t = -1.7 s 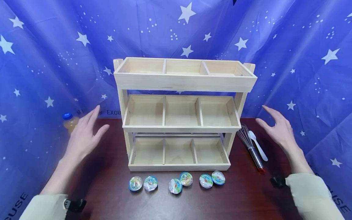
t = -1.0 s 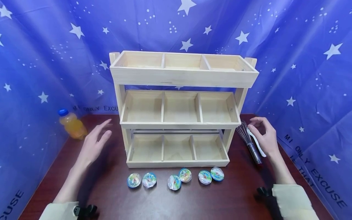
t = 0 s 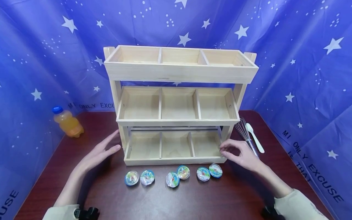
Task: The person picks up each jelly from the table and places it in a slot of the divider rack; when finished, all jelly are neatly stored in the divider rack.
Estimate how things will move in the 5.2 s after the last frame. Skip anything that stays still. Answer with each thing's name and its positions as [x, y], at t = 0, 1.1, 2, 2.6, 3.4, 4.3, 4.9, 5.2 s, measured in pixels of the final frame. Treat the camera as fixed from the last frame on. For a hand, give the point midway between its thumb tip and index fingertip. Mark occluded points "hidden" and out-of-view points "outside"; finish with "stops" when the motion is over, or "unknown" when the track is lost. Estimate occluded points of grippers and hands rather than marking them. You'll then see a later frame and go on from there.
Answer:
small jelly cup with blue-green lid: [216, 170] [216, 170] [216, 170] [216, 171] [220, 168] [210, 153] [196, 149] [189, 147]
left hand: [121, 138] [126, 147] stops
right hand: [225, 152] [222, 167] [217, 171] [217, 172] [221, 170] [211, 154] [196, 149] [189, 147]

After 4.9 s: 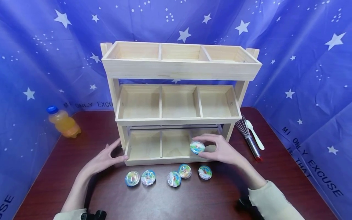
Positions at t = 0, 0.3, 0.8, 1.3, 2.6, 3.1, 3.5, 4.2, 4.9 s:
small jelly cup with blue-green lid: [197, 147] [190, 146] [174, 143] [159, 139] [140, 140] [138, 142] stops
right hand: [198, 148] [190, 146] [175, 143] [158, 141] [140, 142] [138, 143] [137, 143] [148, 138] [157, 138]

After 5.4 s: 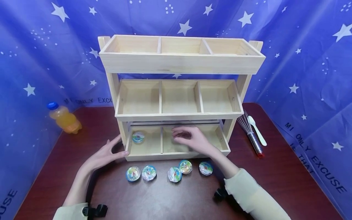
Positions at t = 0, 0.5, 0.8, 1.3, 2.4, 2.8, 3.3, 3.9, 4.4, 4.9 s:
small jelly cup with blue-green lid: [206, 169] [206, 169] [206, 169] [206, 169] [206, 169] [206, 169] [206, 167] [203, 154] [192, 144] [175, 145]
right hand: [175, 136] [183, 141] [192, 146] [200, 158] [207, 170] [206, 171] [207, 169] [204, 155] [193, 145] [174, 146]

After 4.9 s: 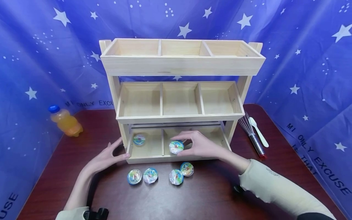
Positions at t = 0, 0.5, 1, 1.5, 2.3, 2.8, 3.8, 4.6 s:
small jelly cup with blue-green lid: [177, 147] [164, 145] [156, 145] [151, 145] stops
right hand: [176, 148] [163, 147] [155, 147] [151, 148] [150, 150] [150, 150] [158, 141] [166, 151]

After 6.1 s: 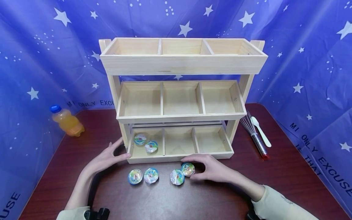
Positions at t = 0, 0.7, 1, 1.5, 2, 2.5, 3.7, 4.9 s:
small jelly cup with orange-green lid: [188, 169] [188, 170] [188, 169] [192, 167] [196, 160] [192, 152] [174, 135] [171, 144]
right hand: [188, 171] [188, 172] [188, 172] [192, 170] [195, 162] [191, 153] [174, 138] [171, 147]

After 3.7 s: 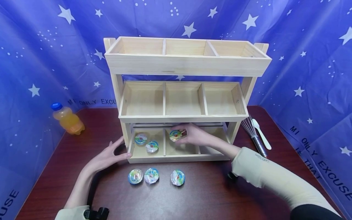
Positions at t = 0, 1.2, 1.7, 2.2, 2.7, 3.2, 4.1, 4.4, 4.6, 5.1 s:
small jelly cup with orange-green lid: [176, 135] [172, 144] stops
small jelly cup with blue-green lid: [177, 178] [177, 178] [177, 178] [177, 178] [177, 178] [177, 178] [177, 178] [176, 176] [176, 171] [178, 148]
right hand: [175, 138] [172, 147] [173, 142] [176, 141] [176, 157] [174, 180] [177, 182] [176, 181] [175, 175] [177, 151]

